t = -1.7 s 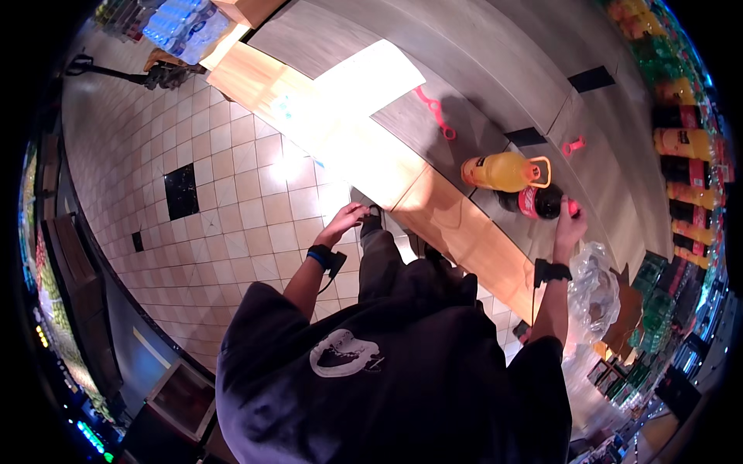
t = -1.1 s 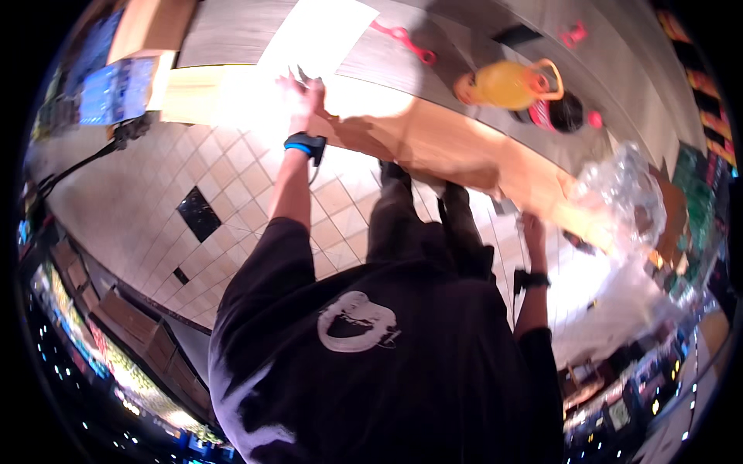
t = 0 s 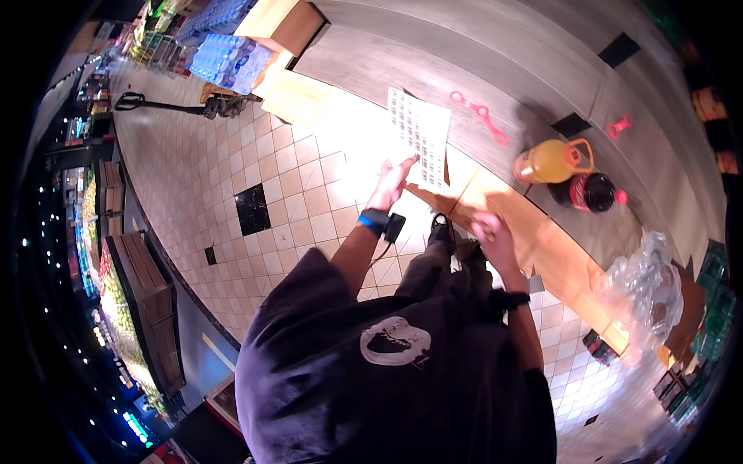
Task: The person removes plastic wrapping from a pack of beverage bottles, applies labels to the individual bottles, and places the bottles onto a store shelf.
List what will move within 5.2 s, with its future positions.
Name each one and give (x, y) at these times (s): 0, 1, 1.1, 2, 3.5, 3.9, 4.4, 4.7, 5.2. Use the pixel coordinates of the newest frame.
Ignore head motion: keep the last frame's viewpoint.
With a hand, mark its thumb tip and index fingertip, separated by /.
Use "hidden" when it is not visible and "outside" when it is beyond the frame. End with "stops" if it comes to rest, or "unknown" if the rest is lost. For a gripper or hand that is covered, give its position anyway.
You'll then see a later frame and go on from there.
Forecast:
white barcode label sheet: (418, 139) (497, 205) (504, 216) (408, 130) stops
small barcode sticker: hidden hidden (522, 281) (543, 257) (636, 176) (624, 149) (623, 145) (642, 166) (629, 186)
red plastic bottle connector: (492, 125) (492, 125) (492, 125) (492, 125) (585, 162) (578, 154) (577, 153) (600, 168) (598, 172)
orange juice bottle: (548, 162) (548, 162) (548, 162) (548, 162) (548, 162) (548, 162) (548, 162) (566, 166) (557, 163)
left hand: (415, 158)/(414, 152) (515, 251)/(519, 241) (518, 254)/(520, 246) (428, 167)/(432, 172) (568, 148)/(572, 141) (562, 152)/(561, 137) (556, 153)/(557, 134) (587, 173)/(602, 152) (597, 183)/(610, 167)
right hand: (476, 226)/(477, 218) (532, 256)/(529, 246) (537, 259)/(532, 249) (542, 266)/(547, 254) (600, 177)/(623, 172) (587, 154)/(613, 143) (589, 151)/(613, 138) (614, 171)/(634, 162) (581, 201)/(611, 175)

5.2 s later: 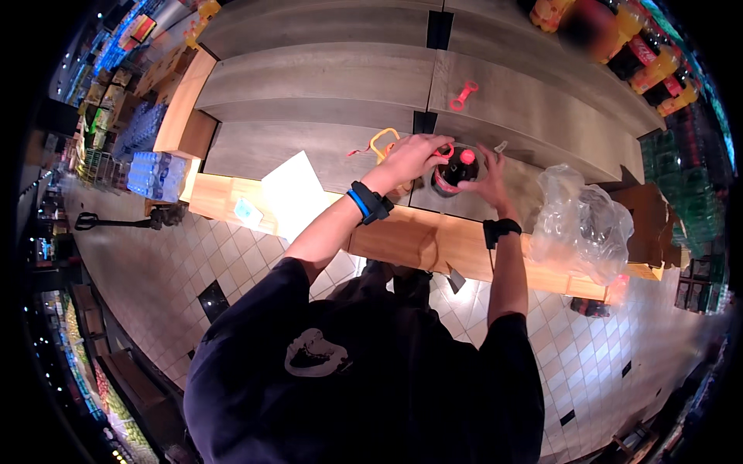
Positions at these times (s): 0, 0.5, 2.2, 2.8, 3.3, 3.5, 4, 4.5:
small barcode sticker: (500, 146) (467, 159) (420, 143) (425, 147) (423, 144) (418, 148) (421, 149) (423, 150)
red plastic bottle connector: (441, 152) (429, 153) (415, 144) (431, 151) stops
large cola bottle: (455, 172) (435, 176) (422, 172) stops
left hand: (446, 162)/(453, 141) (437, 162)/(443, 144) (412, 139)/(408, 135) (418, 143)/(416, 136) (416, 146)/(415, 141) (419, 154)/(418, 146) (419, 155)/(417, 147) (421, 159)/(415, 155)
right hand: (457, 186)/(478, 147) (425, 192)/(453, 159) (436, 141)/(437, 137) (432, 148)/(436, 136) (427, 149)/(434, 136) (429, 158)/(430, 145) (423, 158)/(426, 143) (429, 156)/(429, 151)

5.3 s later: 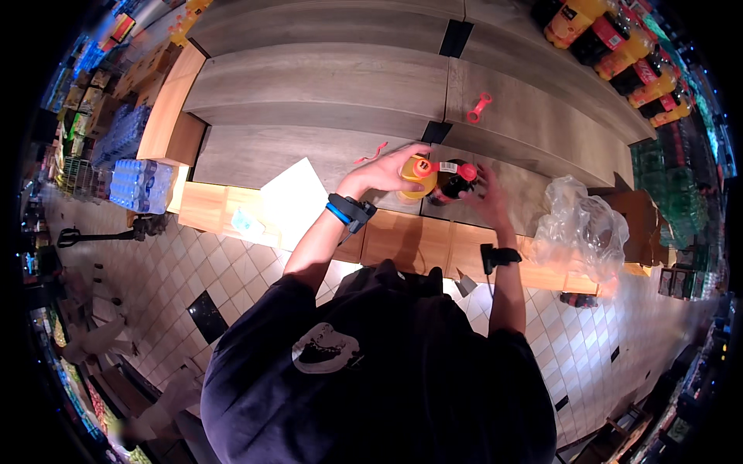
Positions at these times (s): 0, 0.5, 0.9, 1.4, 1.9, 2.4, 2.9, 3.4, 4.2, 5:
small barcode sticker: (448, 167) (450, 175) (456, 180) (448, 152) (548, 17) hidden hidden hidden hidden hidden
red plastic bottle connector: (446, 167) (450, 178) (455, 182) (444, 155) (542, 19) outside outside outside outside hidden
orange juice bottle: (417, 176) (422, 196) (424, 196) (419, 183) (509, 55) outside outside outside outside outside
large cola bottle: (453, 183) (453, 170) (458, 175) (462, 165) (563, 68) outside outside outside (555, 6) outside
left hand: (422, 185)/(431, 155) (425, 213)/(414, 177) (429, 212)/(425, 177) (433, 208)/(425, 174) (523, 87)/(504, 39) outside outside outside outside outside
right hand: (455, 195)/(471, 168) (452, 195)/(469, 153) (446, 192)/(471, 165) (441, 192)/(466, 169) (527, 92)/(567, 85) (526, 13)/(570, 20) (521, 11)/(561, 17) (518, 11)/(560, 18) (521, 16)/(561, 24) (516, 5)/(557, 16)

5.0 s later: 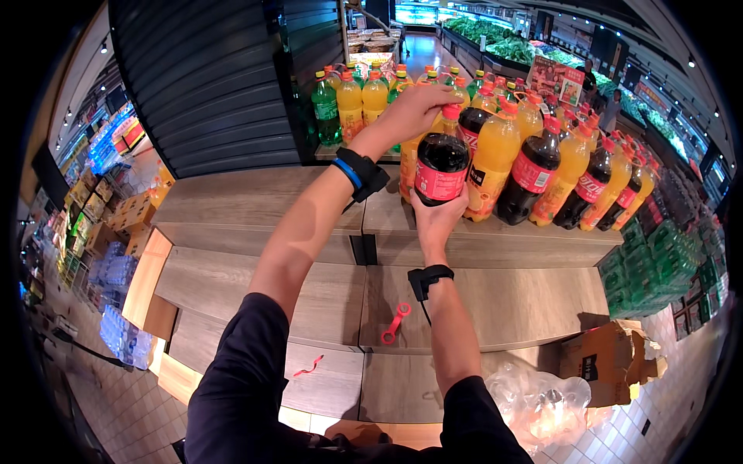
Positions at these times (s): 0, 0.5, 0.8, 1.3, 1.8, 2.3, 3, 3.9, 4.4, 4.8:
orange juice bottle: (412, 157) (412, 157) (412, 157) (412, 157) (412, 157) (412, 157) (412, 157) (412, 157) (412, 157) (392, 119)
left hand: (442, 107)/(460, 99) (452, 128)/(467, 114) (454, 128)/(463, 118) (456, 115)/(433, 98) (456, 115)/(435, 102) (458, 113)/(443, 102) (463, 115)/(451, 105) (445, 117)/(445, 111) (448, 118)/(448, 110) (427, 103)/(407, 90)
right hand: (414, 193)/(466, 182) (416, 188)/(467, 180) (415, 188)/(467, 181) (413, 186)/(468, 180) (417, 188)/(468, 182) (418, 186)/(469, 181) (417, 185)/(470, 182) (435, 167)/(459, 119) (434, 163)/(462, 117) (431, 165)/(470, 122)

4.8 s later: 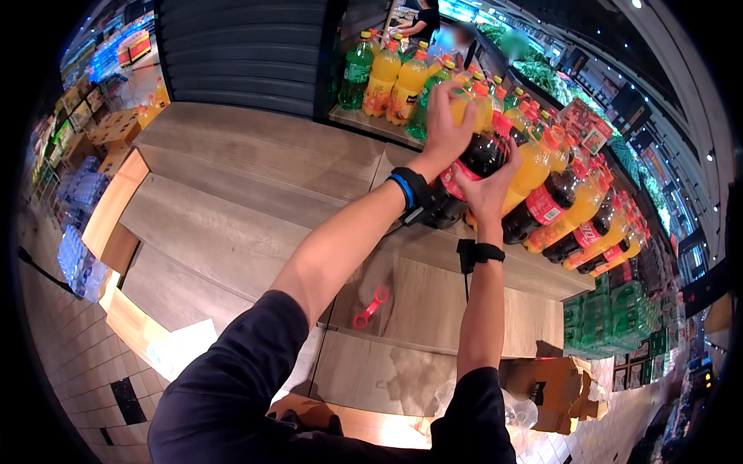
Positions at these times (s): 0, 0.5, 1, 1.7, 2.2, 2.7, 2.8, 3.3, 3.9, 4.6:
orange juice bottle: (467, 115) (466, 119) (464, 124) (459, 124) (454, 133) (431, 152) stops
left hand: (477, 104)/(461, 84) (472, 88)/(465, 70) (481, 91)/(475, 83) (469, 83)/(475, 75) (462, 97)/(458, 81) (245, 422)/(249, 430) (236, 442)/(239, 446) (246, 431)/(250, 435) (281, 454)/(283, 457) outside
right hand: (456, 164)/(510, 137) (448, 170)/(505, 146) (442, 176)/(503, 172) (439, 173)/(504, 168) (441, 173)/(505, 168) (384, 385)/(380, 373) (358, 428)/(355, 419) (462, 444)/(463, 437) (573, 407)/(575, 401) (573, 384)/(578, 380)

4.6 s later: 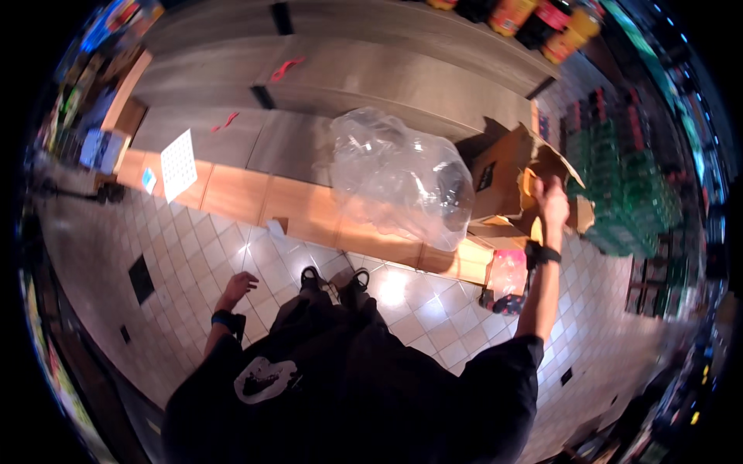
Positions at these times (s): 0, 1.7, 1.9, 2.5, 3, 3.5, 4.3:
orange juice bottle: (534, 189) (254, 139) (257, 142) (256, 143) hidden hidden hidden
left hand: (249, 281)/(255, 283) (267, 144)/(249, 122) (261, 145)/(245, 126) (330, 306)/(329, 307) (508, 320)/(503, 320) (520, 278)/(517, 264) (514, 277)/(509, 270)
right hand: (538, 180)/(548, 182) (381, 382)/(382, 386) (383, 380)/(379, 379) (472, 374)/(467, 374) (537, 330)/(529, 333) (512, 297)/(509, 297) (517, 280)/(513, 266)

